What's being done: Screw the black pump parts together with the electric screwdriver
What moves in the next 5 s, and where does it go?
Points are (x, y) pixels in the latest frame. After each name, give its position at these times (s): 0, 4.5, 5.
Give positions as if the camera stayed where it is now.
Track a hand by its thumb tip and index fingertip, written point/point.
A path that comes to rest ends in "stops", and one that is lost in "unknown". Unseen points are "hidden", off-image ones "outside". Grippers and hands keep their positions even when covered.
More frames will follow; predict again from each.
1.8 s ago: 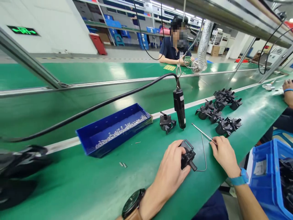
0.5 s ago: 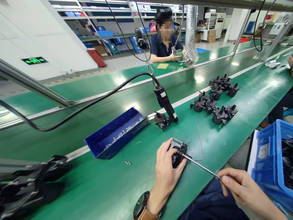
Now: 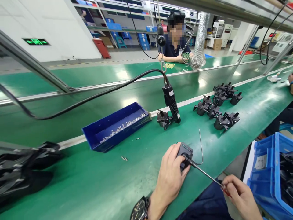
black pump assembly: (185, 156) (190, 160) (191, 161)
red-handled screwdriver: (218, 183) (219, 189) (218, 189)
left hand: (185, 161)/(185, 159) (190, 169)/(191, 160) (188, 170)/(192, 165)
right hand: (224, 184)/(223, 189) (226, 194)/(221, 196) (220, 193)/(222, 195)

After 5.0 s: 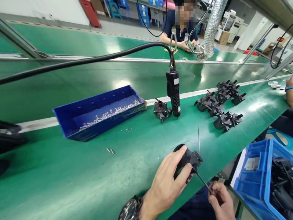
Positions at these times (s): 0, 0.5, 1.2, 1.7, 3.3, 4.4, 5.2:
black pump assembly: (188, 161) (183, 158) (186, 161) (179, 162) (183, 160) (174, 160) (184, 164)
red-handled screwdriver: (209, 189) (219, 186) (214, 156) (214, 155) (221, 176) (211, 186) (221, 184)
left hand: (184, 170)/(189, 166) (178, 170)/(186, 170) (180, 169)/(189, 168) (184, 165)/(181, 148) (181, 162)/(182, 149) (183, 165)/(181, 148) (186, 166)/(184, 152)
right hand: (211, 193)/(212, 195) (220, 193)/(219, 194) (195, 162)/(202, 170) (197, 160)/(202, 164) (233, 185)/(221, 173) (217, 192)/(211, 193) (227, 191)/(219, 184)

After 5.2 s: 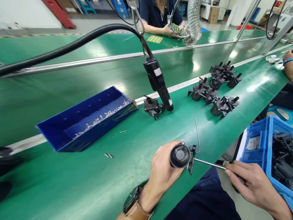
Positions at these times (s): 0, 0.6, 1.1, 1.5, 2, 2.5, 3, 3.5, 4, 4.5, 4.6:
black pump assembly: (183, 156) (183, 156) (184, 156) (179, 152) (170, 143) (170, 142) (173, 143) (182, 153) (185, 153) (184, 147) (185, 146)
red-handled screwdriver: (223, 167) (224, 167) (223, 169) (223, 164) (215, 169) (206, 167) (202, 177) (204, 178) (203, 176) stops
left hand: (185, 158)/(181, 145) (186, 157)/(181, 145) (184, 157)/(181, 145) (185, 154)/(177, 142) (182, 151)/(170, 137) (181, 150)/(170, 140) (181, 150)/(172, 138) (187, 160)/(176, 142) (190, 161)/(182, 144) (183, 158)/(188, 152) (183, 158)/(188, 152)
right hand: (228, 174)/(220, 168) (230, 173)/(224, 171) (228, 175)/(221, 172) (230, 174)/(225, 175) (221, 175)/(216, 180) (210, 171)/(205, 176) (204, 177)/(203, 191) (207, 182)/(201, 190) (207, 181)/(201, 189) stops

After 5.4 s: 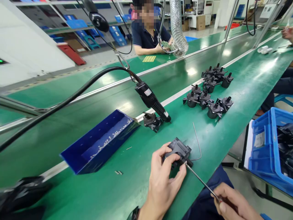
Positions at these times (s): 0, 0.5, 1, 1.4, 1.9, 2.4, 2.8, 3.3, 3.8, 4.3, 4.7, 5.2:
black pump assembly: (178, 152) (181, 150) (181, 151) (180, 151) (181, 151) (179, 148) (178, 147) (179, 145) (179, 146) (174, 149) (176, 150) (176, 147)
red-handled screwdriver: (212, 193) (210, 187) (210, 189) (209, 188) (208, 189) (207, 188) (203, 185) (205, 183) (204, 185) (205, 186) (220, 175) (189, 134)
left hand: (180, 161)/(180, 159) (183, 161)/(184, 156) (182, 161)/(185, 158) (182, 162)/(183, 158) (182, 161)/(183, 159) (181, 158)/(182, 155) (180, 159)/(181, 154) (179, 156)/(181, 153) (177, 156)/(180, 155) (174, 159)/(176, 158) (176, 159)/(178, 160) (177, 157)/(178, 158)
right hand: (218, 202)/(217, 212) (218, 198)/(211, 204) (217, 193)/(211, 199) (216, 194)/(213, 204) (218, 195)/(212, 204) (212, 197)/(207, 197) (208, 196)/(206, 186) (209, 193)/(207, 185) (208, 193)/(207, 184) (210, 195)/(207, 186) (217, 187)/(216, 179) (184, 142)/(180, 140)

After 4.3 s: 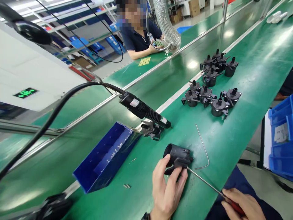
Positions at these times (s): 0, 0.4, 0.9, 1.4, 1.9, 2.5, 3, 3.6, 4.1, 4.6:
black pump assembly: (179, 158) (181, 159) (180, 156) (174, 150) (174, 144) (176, 144) (172, 142) stops
red-handled screwdriver: (219, 193) (235, 180) (193, 140) (190, 138) (191, 137) (196, 139) (213, 181) (212, 181) (210, 183) (210, 179)
left hand: (180, 169)/(181, 169) (182, 169)/(182, 172) (182, 166)/(183, 169) (179, 161)/(179, 159) (177, 154)/(177, 151) (175, 154)/(178, 150) (174, 152)/(175, 148) (173, 153)/(174, 148) (174, 152)/(175, 149) (172, 152)/(172, 148)
right hand: (226, 203)/(222, 193) (233, 194)/(231, 184) (187, 150)/(184, 146) (181, 145)/(181, 147) (181, 140)/(182, 144) (187, 147)/(187, 145) (220, 198)/(213, 184) (219, 194)/(212, 183) (214, 190)/(210, 191) (214, 191)/(209, 182)

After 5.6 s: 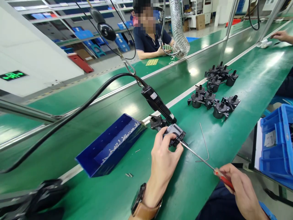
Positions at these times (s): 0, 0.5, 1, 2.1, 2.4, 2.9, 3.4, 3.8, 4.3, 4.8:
black pump assembly: (175, 134) (173, 134) (170, 134) (170, 134) (170, 134) (171, 134) (171, 134) (173, 135) (184, 142) (183, 141)
red-handled screwdriver: (212, 168) (213, 163) (211, 157) (212, 155) (211, 155) (213, 156) (213, 154) (216, 154) (216, 137) (214, 132)
left hand: (177, 143)/(176, 138) (175, 142)/(175, 137) (174, 141)/(172, 136) (174, 141)/(171, 137) (173, 141)/(171, 136) (174, 141)/(171, 137) (174, 141)/(172, 137) (178, 141)/(173, 137) (186, 144)/(178, 138) (184, 143)/(178, 136)
right hand: (227, 173)/(219, 176) (234, 170)/(228, 172) (235, 168)/(227, 162) (232, 167)/(226, 159) (228, 167)/(226, 160) (230, 165)/(228, 157) (230, 164)/(226, 156) (235, 165)/(234, 158) (241, 131)/(235, 123) (232, 123)/(230, 118)

